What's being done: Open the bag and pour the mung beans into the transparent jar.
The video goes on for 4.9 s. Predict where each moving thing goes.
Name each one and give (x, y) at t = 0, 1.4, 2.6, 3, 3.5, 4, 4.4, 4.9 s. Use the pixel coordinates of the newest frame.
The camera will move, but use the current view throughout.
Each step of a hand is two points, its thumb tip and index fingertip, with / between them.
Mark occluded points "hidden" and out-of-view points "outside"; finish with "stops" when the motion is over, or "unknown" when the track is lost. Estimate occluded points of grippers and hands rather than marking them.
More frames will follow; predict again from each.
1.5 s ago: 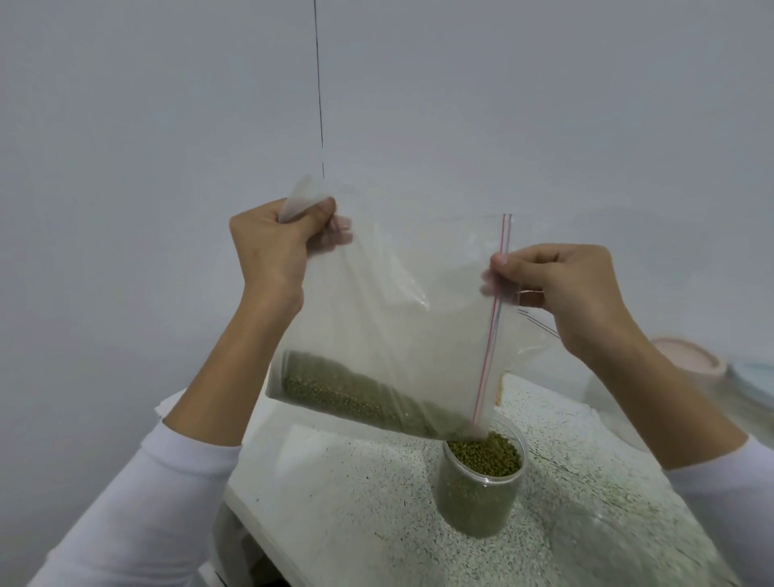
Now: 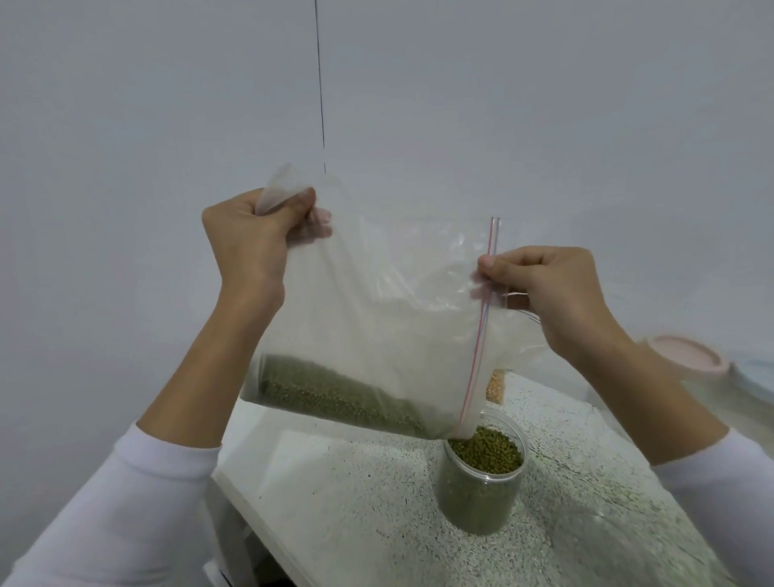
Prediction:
zip bag of mung beans: (375, 317) (384, 310) (376, 328) (396, 313) (408, 308) (411, 306) stops
left hand: (312, 191)/(312, 203) (318, 205)/(320, 214) (297, 230)/(298, 241) (327, 200)/(328, 212) (347, 188)/(346, 200) (342, 183)/(343, 195) (342, 172)/(342, 186) (341, 168)/(342, 182)
right hand: (482, 256)/(482, 266) (488, 254)/(488, 264) (482, 258)/(485, 269) (517, 261)/(518, 268) (531, 256)/(531, 264) (537, 255)/(537, 263) (541, 251)/(541, 260) (545, 252)/(543, 259)

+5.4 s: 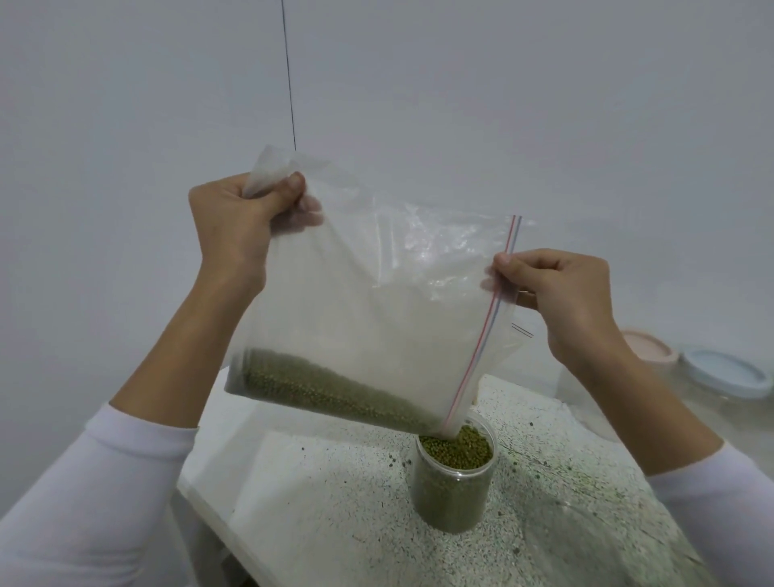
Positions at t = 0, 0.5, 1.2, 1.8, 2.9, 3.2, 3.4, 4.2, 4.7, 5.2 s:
left hand: (302, 177)/(303, 191) (300, 180)/(300, 193) (308, 180)/(309, 193) (304, 184)/(307, 197) (299, 195)/(299, 207) (303, 191)/(300, 205) (312, 189)/(307, 203) (323, 187)/(321, 205) stops
right hand: (498, 255)/(497, 263) (497, 255)/(495, 262) (496, 253)/(495, 260) (502, 254)/(500, 264) (499, 260)/(498, 274) (503, 260)/(501, 272) (503, 262)/(502, 273) (506, 267)/(505, 278) stops

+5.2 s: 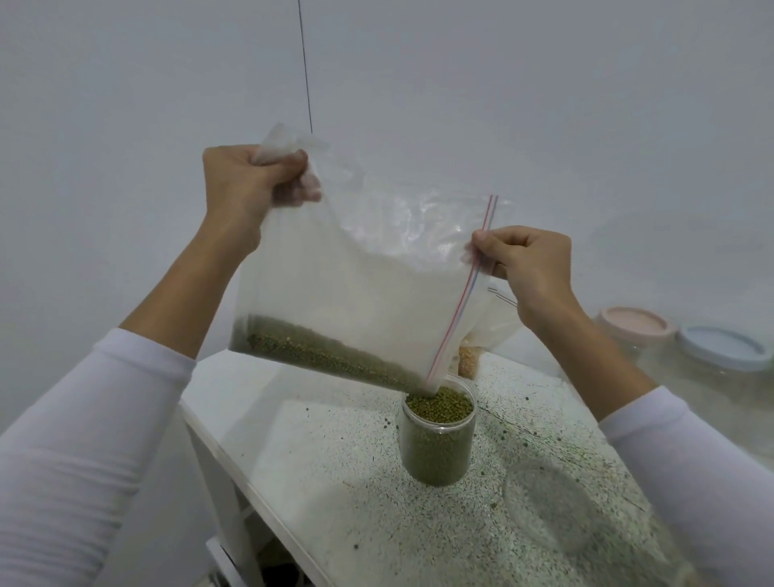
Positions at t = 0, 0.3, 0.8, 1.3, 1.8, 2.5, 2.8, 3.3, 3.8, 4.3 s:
zip bag of mung beans: (359, 270) (358, 264) (359, 275) (360, 268) (358, 271) (326, 280) (316, 295) (314, 317) (311, 316) (287, 312)
left hand: (307, 157)/(304, 172) (304, 157)/(299, 170) (306, 162)/(304, 177) (307, 160)/(305, 173) (305, 158)/(302, 173) (258, 196)/(259, 207) (249, 244)/(250, 248) (289, 229)/(291, 219) (330, 202)/(332, 215) (223, 215)/(229, 222)
right hand: (478, 232)/(475, 241) (478, 230)/(477, 239) (477, 236)/(476, 243) (480, 233)/(479, 242) (476, 233)/(474, 241) (424, 218)/(426, 229) (370, 227)/(375, 234) (342, 248)/(348, 253) (357, 301)/(366, 308) (352, 265)/(363, 274)

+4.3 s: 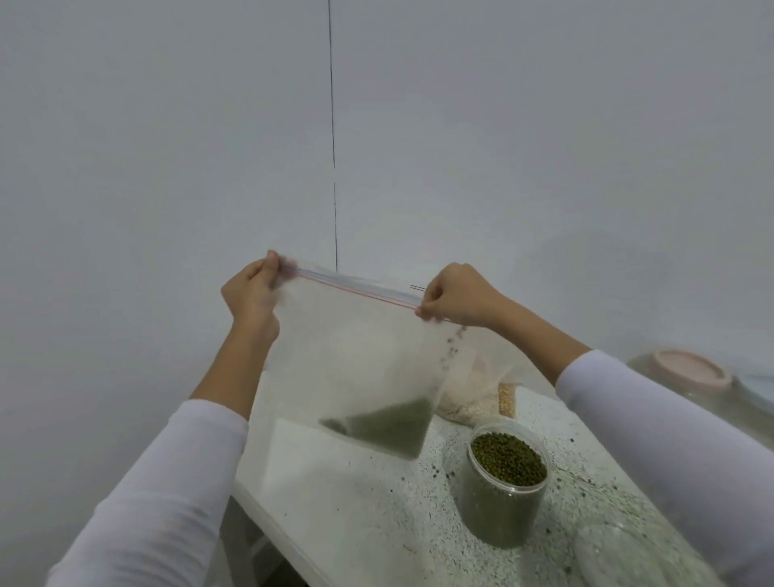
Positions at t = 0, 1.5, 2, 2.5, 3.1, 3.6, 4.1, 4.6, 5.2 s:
zip bag of mung beans: (353, 361) (376, 392) stops
short transparent jar: (503, 488) (503, 488) (501, 482) (502, 482) (501, 482) (499, 481) (502, 484) (501, 485) (640, 529)
clear round lid: (622, 558) (622, 558) (626, 569) (591, 420) (508, 451) (504, 449) (507, 453) (504, 453) (655, 488)
left hand: (276, 250)/(284, 259) (417, 320)/(417, 305) (488, 423)/(503, 422) (470, 403)/(507, 423) (487, 435)/(500, 426) (452, 406)/(502, 430) (450, 409)/(502, 429) (455, 408)/(498, 429) (610, 447)/(628, 457)
right hand: (417, 308)/(427, 317) (552, 374)/(534, 370) (572, 571)/(593, 508) (562, 408)/(617, 402) (513, 498)/(522, 452) (477, 484)/(524, 452) (522, 417)/(552, 394) (477, 481)/(493, 411) (605, 501)/(648, 432)

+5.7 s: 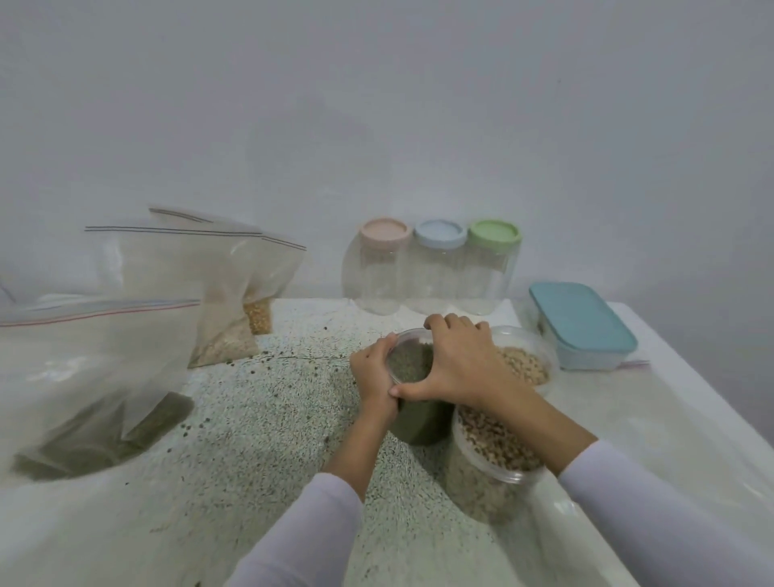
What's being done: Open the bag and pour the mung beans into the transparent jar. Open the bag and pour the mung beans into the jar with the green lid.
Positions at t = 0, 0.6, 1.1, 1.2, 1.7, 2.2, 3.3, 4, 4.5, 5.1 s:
tall clear jar for the green lid: (486, 274) (486, 274) (488, 275) (489, 274) (389, 267) (252, 376) (239, 396) (237, 396) (234, 388) (234, 386)
green round lid: (495, 232) (495, 232) (495, 236) (496, 235) (389, 213) (227, 314) (207, 348) (184, 336) (326, 354) (327, 396)
left hand: (394, 340)/(406, 342) (392, 272)/(408, 274) (400, 261)/(417, 263) (403, 261)/(419, 264) (418, 288)/(358, 223) (271, 371)/(213, 321) (250, 407)/(199, 342) (246, 410)/(201, 340) (246, 412)/(203, 342) (251, 414)/(192, 347)
right hand: (386, 386)/(425, 324) (481, 264)/(496, 242) (480, 255)/(509, 241) (480, 253)/(511, 242) (365, 242)/(404, 220) (149, 347)/(216, 285) (157, 378)/(148, 305) (179, 377)/(121, 325) (313, 331)/(314, 332) (319, 376)/(321, 360)

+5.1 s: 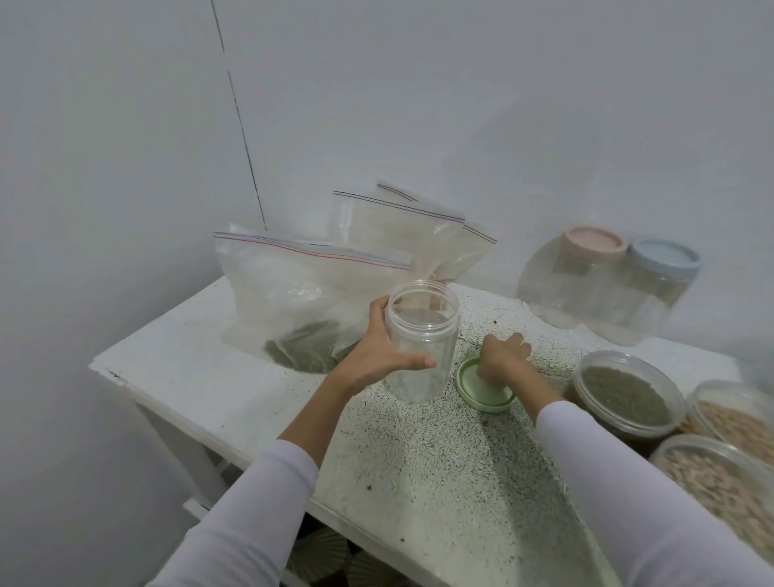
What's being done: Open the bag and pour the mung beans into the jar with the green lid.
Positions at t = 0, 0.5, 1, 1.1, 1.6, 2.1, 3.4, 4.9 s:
zip bag of mung beans: (308, 301) (308, 301) (321, 307) (320, 305) (321, 291) (344, 250) (329, 245) (304, 159)
left hand: (446, 370)/(399, 300) (291, 260)/(290, 261) (244, 237)/(248, 244) (245, 231)/(249, 233) (256, 216)/(257, 220) (240, 260)/(241, 260) (229, 260)/(231, 260) (140, 96)/(143, 96)
right hand: (486, 362)/(488, 348) (411, 233)/(408, 228) (322, 264)/(318, 259) (320, 260)/(310, 260) (269, 207)/(272, 208) (275, 147)/(289, 153) (312, 170)/(305, 169) (360, 45)/(359, 51)

